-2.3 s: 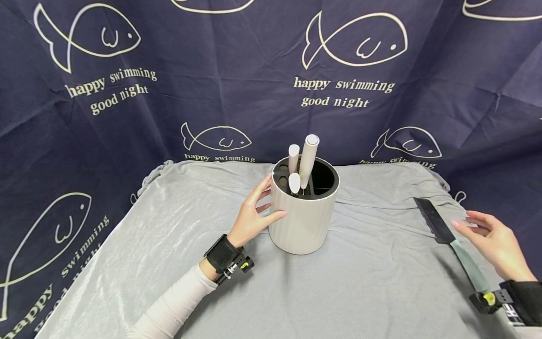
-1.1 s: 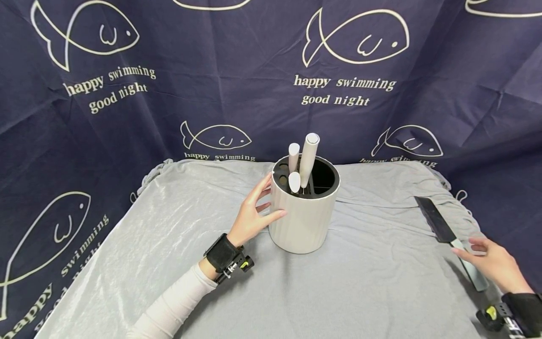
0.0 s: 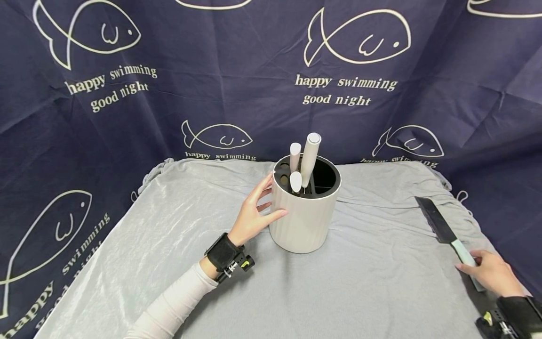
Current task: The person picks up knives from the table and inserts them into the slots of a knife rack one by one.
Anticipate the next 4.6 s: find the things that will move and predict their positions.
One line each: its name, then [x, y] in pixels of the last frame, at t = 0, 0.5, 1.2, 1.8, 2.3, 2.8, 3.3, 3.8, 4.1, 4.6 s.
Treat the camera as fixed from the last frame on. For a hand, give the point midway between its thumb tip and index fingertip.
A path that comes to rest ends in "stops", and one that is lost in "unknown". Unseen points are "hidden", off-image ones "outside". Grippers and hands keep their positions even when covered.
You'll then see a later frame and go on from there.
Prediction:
kitchen knife with pale blue handle: [453, 241] [454, 241] [456, 237] [461, 230] [466, 221] [467, 213] [466, 207] [465, 204] [464, 204] [459, 201]
right hand: [471, 266] [473, 268] [479, 263] [490, 249] [501, 236] [496, 222] [506, 205] [506, 196] [506, 191] [498, 186]

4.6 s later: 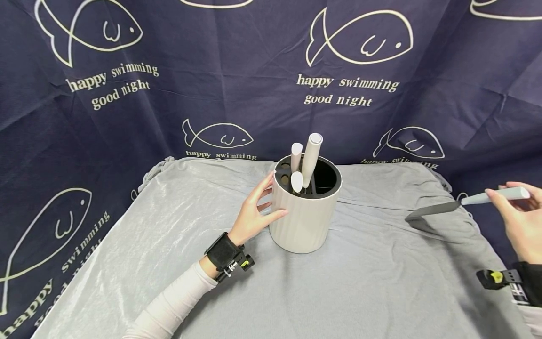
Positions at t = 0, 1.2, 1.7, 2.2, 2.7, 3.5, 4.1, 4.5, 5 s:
kitchen knife with pale blue handle: [460, 202] [421, 204] [404, 209] [391, 217] [379, 218] [368, 222] [359, 229] [357, 230] [353, 232]
left hand: [278, 191] [277, 192] [277, 192] [277, 192] [277, 192] [284, 211] [327, 231] [353, 227] [363, 233]
right hand: [499, 188] [459, 185] [442, 188] [426, 193] [414, 194] [403, 197] [391, 203] [386, 204] [382, 207]

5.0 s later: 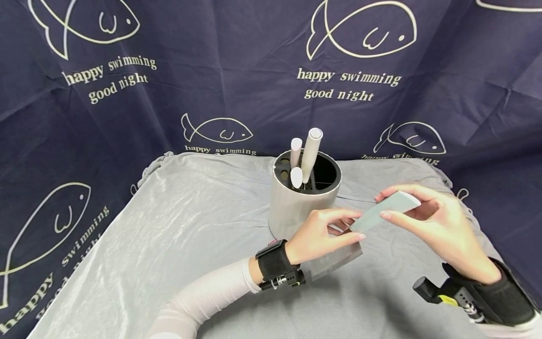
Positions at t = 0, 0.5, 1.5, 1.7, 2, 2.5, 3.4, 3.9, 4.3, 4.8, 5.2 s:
kitchen knife with pale blue handle: [352, 230] [351, 230] [349, 229] [349, 230] [355, 225] [372, 216] [402, 200] [413, 186] [420, 174] [414, 156] [404, 145]
left hand: [362, 230] [361, 230] [358, 230] [356, 230] [338, 228] [304, 222] [268, 198] [271, 190] [275, 191] stops
right hand: [382, 205] [381, 205] [373, 212] [373, 212] [383, 209] [408, 201] [454, 181] [474, 166] [482, 155] [476, 135] [462, 124]

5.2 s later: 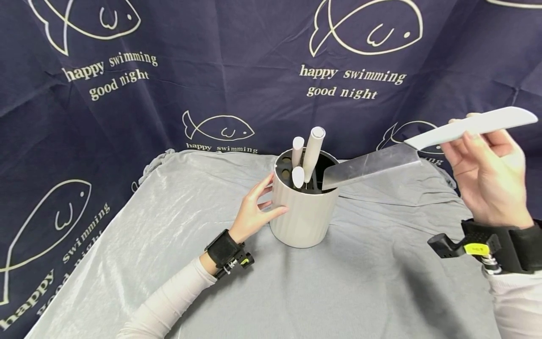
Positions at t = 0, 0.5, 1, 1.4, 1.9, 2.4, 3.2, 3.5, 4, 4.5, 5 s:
kitchen knife with pale blue handle: [408, 145] [395, 138] [387, 135] [384, 130] [373, 125] [364, 120] [350, 124] [338, 135] [338, 128] stops
right hand: [469, 124] [450, 114] [439, 109] [432, 103] [418, 91] [404, 80] [379, 86] [357, 102] [340, 121] [328, 135] [323, 142]

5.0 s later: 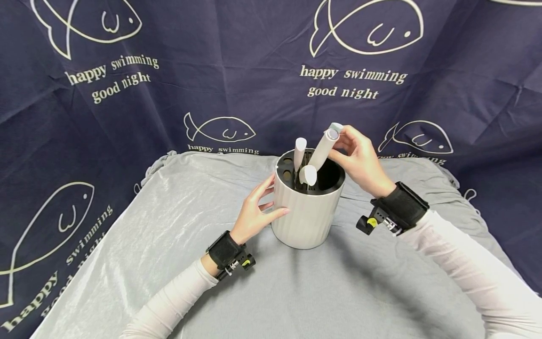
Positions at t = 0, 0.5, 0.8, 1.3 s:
kitchen knife with pale blue handle: [335, 128] [335, 131] [334, 134] [331, 139]

